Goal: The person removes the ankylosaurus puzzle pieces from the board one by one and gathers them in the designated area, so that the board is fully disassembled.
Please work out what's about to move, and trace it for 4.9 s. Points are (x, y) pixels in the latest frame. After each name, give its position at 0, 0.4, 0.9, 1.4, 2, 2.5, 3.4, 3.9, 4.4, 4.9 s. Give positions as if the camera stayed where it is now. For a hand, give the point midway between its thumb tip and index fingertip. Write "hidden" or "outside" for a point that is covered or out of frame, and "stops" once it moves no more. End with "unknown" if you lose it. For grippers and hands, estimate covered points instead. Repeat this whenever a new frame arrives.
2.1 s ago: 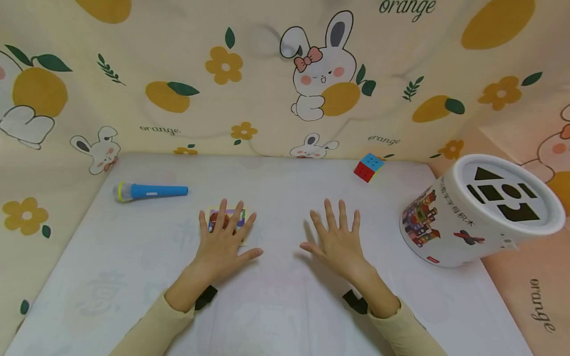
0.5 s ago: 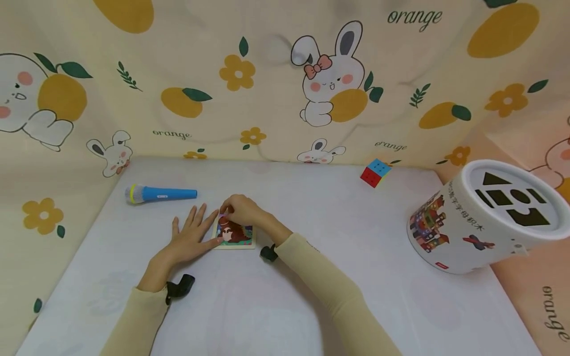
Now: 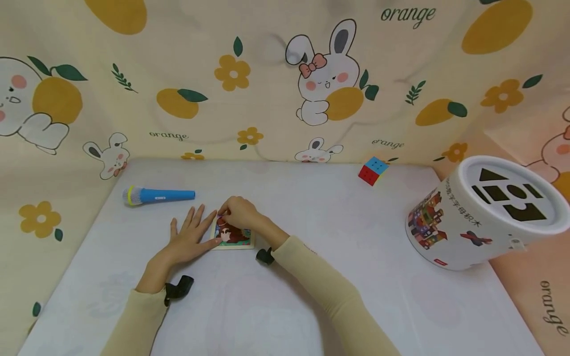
pink and red corner puzzle piece: (222, 216) (221, 215) (222, 215) (223, 214) (250, 209) (265, 215) (266, 216) (266, 217) (266, 217) (265, 222)
right hand: (226, 216) (225, 217) (224, 218) (226, 214) (255, 206) (269, 211) (272, 212) (272, 214) (270, 212) (237, 217)

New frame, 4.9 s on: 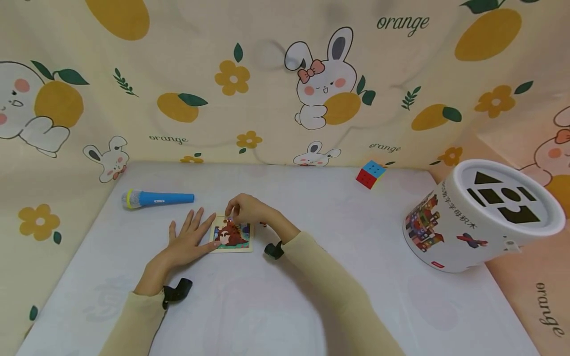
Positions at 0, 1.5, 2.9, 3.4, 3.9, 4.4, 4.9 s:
purple and red edge puzzle piece: (233, 222) (231, 222) (230, 221) (232, 219) (231, 219) (238, 214) (265, 213)
right hand: (236, 220) (230, 224) (231, 222) (232, 219) (236, 218) (244, 212) (270, 211)

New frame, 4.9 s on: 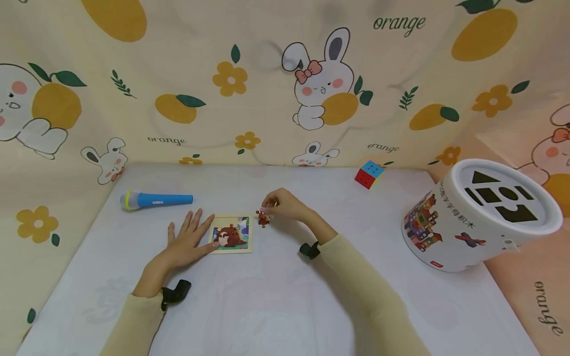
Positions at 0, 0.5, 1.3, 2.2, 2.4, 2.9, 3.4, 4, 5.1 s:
purple and red edge puzzle piece: (264, 214) (279, 219) (281, 220) stops
right hand: (269, 211) (284, 216) (288, 217) (261, 216) (251, 222) (245, 226) (243, 218) stops

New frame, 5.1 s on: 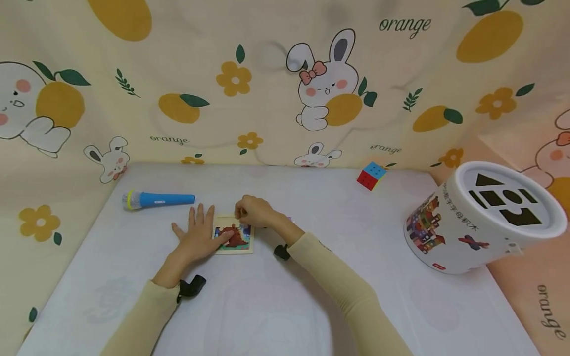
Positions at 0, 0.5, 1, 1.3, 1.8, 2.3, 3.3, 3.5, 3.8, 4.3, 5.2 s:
lilac and green corner puzzle piece: (244, 224) (244, 224) (244, 224) (244, 224) (243, 225) (243, 223) (243, 222) (244, 221) (255, 214) (292, 215) (301, 222)
right hand: (244, 221) (245, 221) (245, 221) (245, 221) (244, 221) (247, 225) (245, 222) (247, 222) (257, 217) (297, 211) (305, 218)

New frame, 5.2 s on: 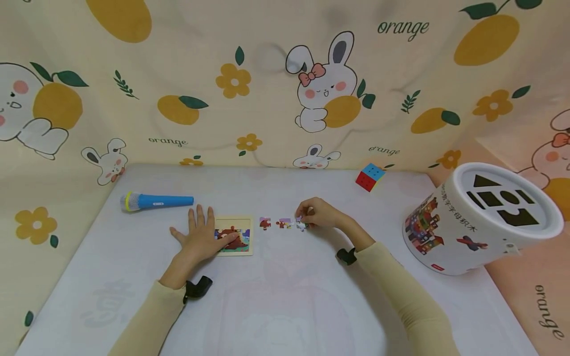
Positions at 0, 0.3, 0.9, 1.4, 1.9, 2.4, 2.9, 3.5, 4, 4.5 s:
blue and brown edge puzzle piece: hidden hidden (219, 234) (219, 234) (219, 234) (219, 234) (218, 233) (218, 232) (219, 230) (250, 220)
right hand: (304, 220) (304, 220) (257, 217) (226, 223) (224, 226) (225, 228) (224, 228) (225, 228) (224, 227) (252, 219)

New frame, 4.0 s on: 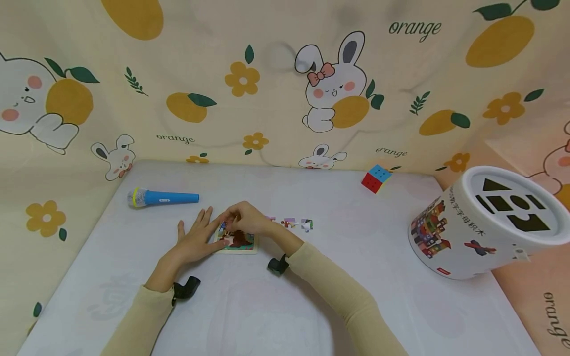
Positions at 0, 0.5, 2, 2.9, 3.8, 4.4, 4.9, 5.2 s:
blue and brown edge puzzle piece: (224, 227) (255, 219) (270, 239) (273, 243) stops
right hand: (229, 225) (258, 217) (273, 239) (256, 230) (240, 230) stops

